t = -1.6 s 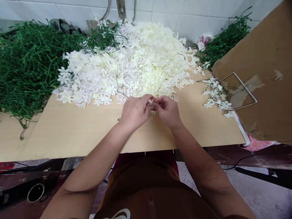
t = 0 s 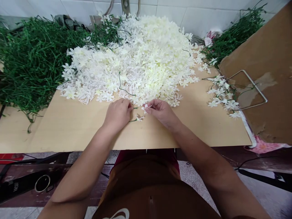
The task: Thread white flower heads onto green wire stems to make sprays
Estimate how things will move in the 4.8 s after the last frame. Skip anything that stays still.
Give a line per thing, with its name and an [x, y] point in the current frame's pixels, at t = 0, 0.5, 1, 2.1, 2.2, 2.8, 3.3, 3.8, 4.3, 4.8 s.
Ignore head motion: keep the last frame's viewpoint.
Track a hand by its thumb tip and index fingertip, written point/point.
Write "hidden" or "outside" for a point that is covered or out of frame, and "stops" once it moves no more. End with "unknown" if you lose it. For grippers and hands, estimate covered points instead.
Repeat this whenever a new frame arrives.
green wire stem with a white flower: [133, 120] [137, 124] [135, 125] [135, 127] [134, 128] [134, 127] [134, 127] [133, 128] [137, 127] hidden
left hand: [130, 107]/[131, 109] [144, 111]/[142, 110] [146, 109]/[140, 113] [147, 113]/[141, 116] [147, 111]/[142, 115] [147, 108]/[142, 117] [146, 109]/[141, 118] [145, 110]/[139, 118] [145, 107]/[143, 115] [136, 102]/[138, 108]
right hand: [143, 109]/[148, 109] [147, 107]/[149, 108] [144, 109]/[148, 110] [141, 115]/[148, 113] [144, 114]/[147, 112] [144, 113]/[147, 112] [142, 115]/[147, 112] [141, 115]/[147, 114] [145, 109]/[152, 110] [171, 94]/[168, 95]

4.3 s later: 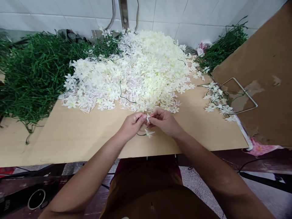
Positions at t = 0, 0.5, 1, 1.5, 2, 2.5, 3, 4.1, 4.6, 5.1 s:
bent green wire stem: [121, 96] [121, 96] [121, 96] [121, 96] [121, 96] [122, 96] [124, 88] [124, 88] [124, 88] [124, 83]
small white plastic connector: hidden hidden hidden hidden [145, 87] [152, 89] [157, 91] [154, 100] [154, 99] [166, 100]
left hand: [147, 114]/[144, 122] [137, 110]/[139, 116] [123, 106]/[128, 110] [123, 108]/[127, 109] [123, 94]/[121, 93] [119, 90]/[118, 90] [127, 88]/[128, 85] [151, 100]/[149, 101] [149, 97]/[145, 101] [131, 96]/[133, 95]
right hand: [147, 117]/[153, 117] [171, 101]/[168, 102] [137, 101]/[135, 104] [139, 92]/[134, 93] [146, 87]/[146, 87] [152, 91]/[150, 91] [155, 89]/[158, 93] [151, 103]/[152, 101] [154, 104]/[154, 100] [161, 101]/[165, 101]

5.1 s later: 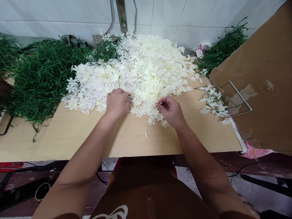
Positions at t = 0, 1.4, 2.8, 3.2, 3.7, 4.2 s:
bent green wire stem: [120, 87] [122, 117] [133, 128] [132, 132] [129, 139] [140, 124]
small white plastic connector: [160, 103] [151, 123] [147, 124] [141, 118] [144, 120] [144, 122]
left hand: [128, 99]/[130, 98] [116, 106]/[115, 107] [129, 112]/[130, 110] [137, 117]/[140, 119] [140, 120]/[142, 123] [140, 121]/[142, 127]
right hand: [154, 105]/[158, 105] [152, 123]/[152, 124] [147, 122]/[150, 123] [141, 118]/[145, 116] [144, 120]/[146, 121] [144, 122]/[146, 123]

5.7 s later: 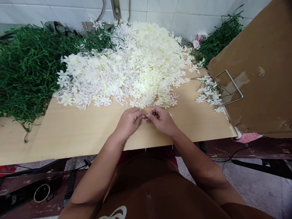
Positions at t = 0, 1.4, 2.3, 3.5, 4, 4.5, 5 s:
bent green wire stem: [144, 116] [131, 138] hidden [123, 123] stops
white flower head: hidden hidden hidden [128, 98] [116, 97] [117, 100] [121, 100]
left hand: [143, 115]/[146, 118] [145, 115]/[146, 121] [146, 115]/[143, 124] [127, 99]/[126, 99] [117, 98]/[112, 100] [117, 99]/[113, 97] [121, 99]/[117, 97]
right hand: [146, 115]/[150, 116] [146, 113]/[150, 115] [143, 114]/[147, 117] [124, 101]/[132, 102] [129, 93]/[128, 91] [135, 85]/[134, 86] [136, 86]/[135, 87]

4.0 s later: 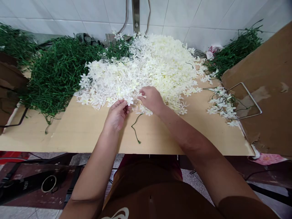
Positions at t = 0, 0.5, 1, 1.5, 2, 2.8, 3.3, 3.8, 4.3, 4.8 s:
bent green wire stem: [133, 127] [133, 127] [133, 127] [133, 127] [133, 127] [133, 127] [133, 127] [128, 122] [123, 117] [134, 117]
white flower head: [129, 100] [130, 103] [133, 104] [133, 104] [134, 104] [143, 106] [146, 109] [150, 110] [160, 114] [155, 116]
left hand: [130, 102]/[125, 103] [129, 103]/[126, 100] [133, 103]/[130, 100] [133, 103]/[129, 100] [133, 104]/[131, 100] [143, 105]/[140, 104] [147, 108]/[142, 105] [142, 120]/[143, 116] [116, 130]/[127, 126] [131, 120]/[131, 120]
right hand: [140, 97]/[139, 95] [147, 90]/[145, 92] [148, 92]/[147, 92] [143, 91]/[142, 92] [144, 92]/[144, 91] [144, 108]/[146, 108] [144, 108]/[147, 109] [150, 110]/[151, 109] [156, 115]/[159, 113] [153, 117]/[156, 115]

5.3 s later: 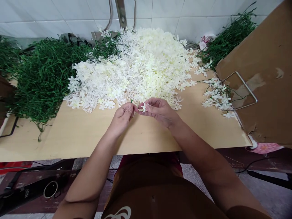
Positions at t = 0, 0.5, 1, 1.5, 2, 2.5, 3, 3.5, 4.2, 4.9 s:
bent green wire stem: [133, 107] [137, 111] [136, 113] [136, 114] [137, 114] [135, 119] [136, 116] hidden hidden hidden
white flower head: [145, 108] [142, 108] [139, 110] [141, 108] [142, 108] [138, 110] [138, 110] [137, 110] [141, 111] [141, 113]
left hand: [136, 102]/[137, 112] [136, 113]/[133, 122] [135, 114]/[129, 123] [138, 108]/[134, 118] [139, 108]/[134, 119] [140, 107]/[134, 117] [141, 106]/[135, 117] [140, 105]/[135, 116] [141, 106]/[135, 118] [142, 107]/[136, 119]
right hand: [144, 106]/[145, 106] [141, 107]/[142, 109] [138, 108]/[142, 110] [139, 106]/[142, 108] [140, 107]/[143, 108] [133, 110]/[141, 108] [134, 109]/[140, 111] [133, 110]/[140, 111] [139, 111]/[142, 111] [138, 114]/[144, 112]

